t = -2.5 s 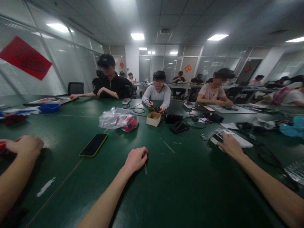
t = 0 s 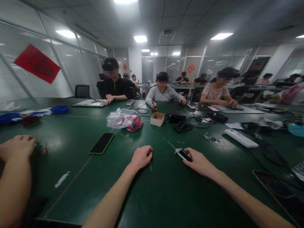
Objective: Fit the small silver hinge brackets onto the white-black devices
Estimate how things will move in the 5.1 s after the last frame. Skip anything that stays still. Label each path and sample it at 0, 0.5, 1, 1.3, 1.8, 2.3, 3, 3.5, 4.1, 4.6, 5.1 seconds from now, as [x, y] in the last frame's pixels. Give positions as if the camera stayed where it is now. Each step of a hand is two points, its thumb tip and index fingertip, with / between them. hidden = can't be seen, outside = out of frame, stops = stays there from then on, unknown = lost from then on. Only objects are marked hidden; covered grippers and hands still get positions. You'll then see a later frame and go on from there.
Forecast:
white-black elongated device: [185, 156] [165, 165] [166, 166] stops
bunch of silver hinge brackets: [211, 138] [211, 138] [211, 138] [211, 138] [211, 138] [211, 138] [211, 138] [211, 138] [199, 146] [187, 153] [183, 155]
left hand: [151, 153]/[153, 152] [157, 155]/[159, 154] [157, 154]/[158, 154] [158, 155]/[158, 155] [158, 154]/[159, 155] [158, 155]/[158, 155] [158, 154]/[159, 153] [160, 155]/[160, 151] [161, 154]/[161, 153] stops
right hand: [185, 159]/[184, 151] [167, 153]/[166, 151] [170, 153]/[167, 153] [169, 153]/[167, 155] [170, 154]/[169, 156] [169, 154]/[168, 156] [169, 154]/[167, 153] [212, 133]/[218, 132] [200, 138]/[201, 133] [182, 153]/[182, 144] [178, 156]/[178, 147]

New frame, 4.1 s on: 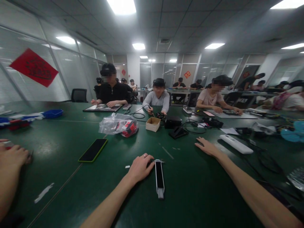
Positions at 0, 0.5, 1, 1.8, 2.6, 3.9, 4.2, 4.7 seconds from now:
bunch of silver hinge brackets: [193, 153] [181, 161] [177, 163] [181, 162] [185, 158] [186, 159] [185, 160] [190, 160]
pile of small silver screws: hidden hidden hidden [175, 162] [179, 158] stops
right hand: [195, 144]/[196, 139] [177, 161]/[177, 151] [172, 164]/[173, 154] [178, 164]/[177, 158] [186, 154]/[184, 155] [188, 158]/[185, 158] [186, 159]/[182, 159] [191, 158]/[189, 159]

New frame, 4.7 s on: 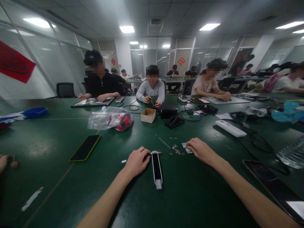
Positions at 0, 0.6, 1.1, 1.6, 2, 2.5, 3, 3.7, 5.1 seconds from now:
right hand: [188, 147]/[186, 147] [185, 147]/[183, 148] [187, 149]/[183, 147] [181, 154]/[179, 155] [174, 151]/[170, 151] [163, 151]/[158, 152] [163, 154]/[159, 153] stops

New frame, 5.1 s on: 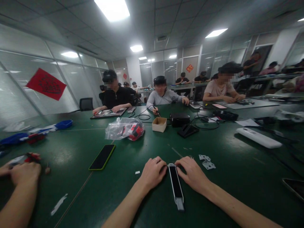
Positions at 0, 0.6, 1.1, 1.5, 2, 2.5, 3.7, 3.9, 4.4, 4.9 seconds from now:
right hand: [177, 167]/[175, 167] [178, 167]/[175, 167] [178, 167]/[175, 166] [192, 158]/[187, 155] [194, 157]/[189, 155] [195, 158]/[191, 158] [195, 160]/[195, 162] [195, 161]/[196, 162] [196, 160]/[195, 161] [194, 161]/[193, 163]

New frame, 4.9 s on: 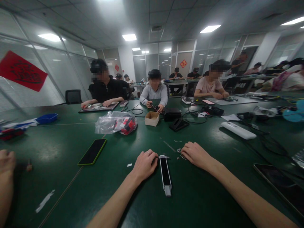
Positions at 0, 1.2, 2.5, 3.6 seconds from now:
left hand: [156, 158]/[158, 158] [164, 162]/[165, 160] [165, 163]/[167, 160] [154, 158]/[155, 160]
right hand: [183, 153]/[182, 154] [167, 160]/[166, 164] [166, 162]/[164, 166] [170, 158]/[169, 159]

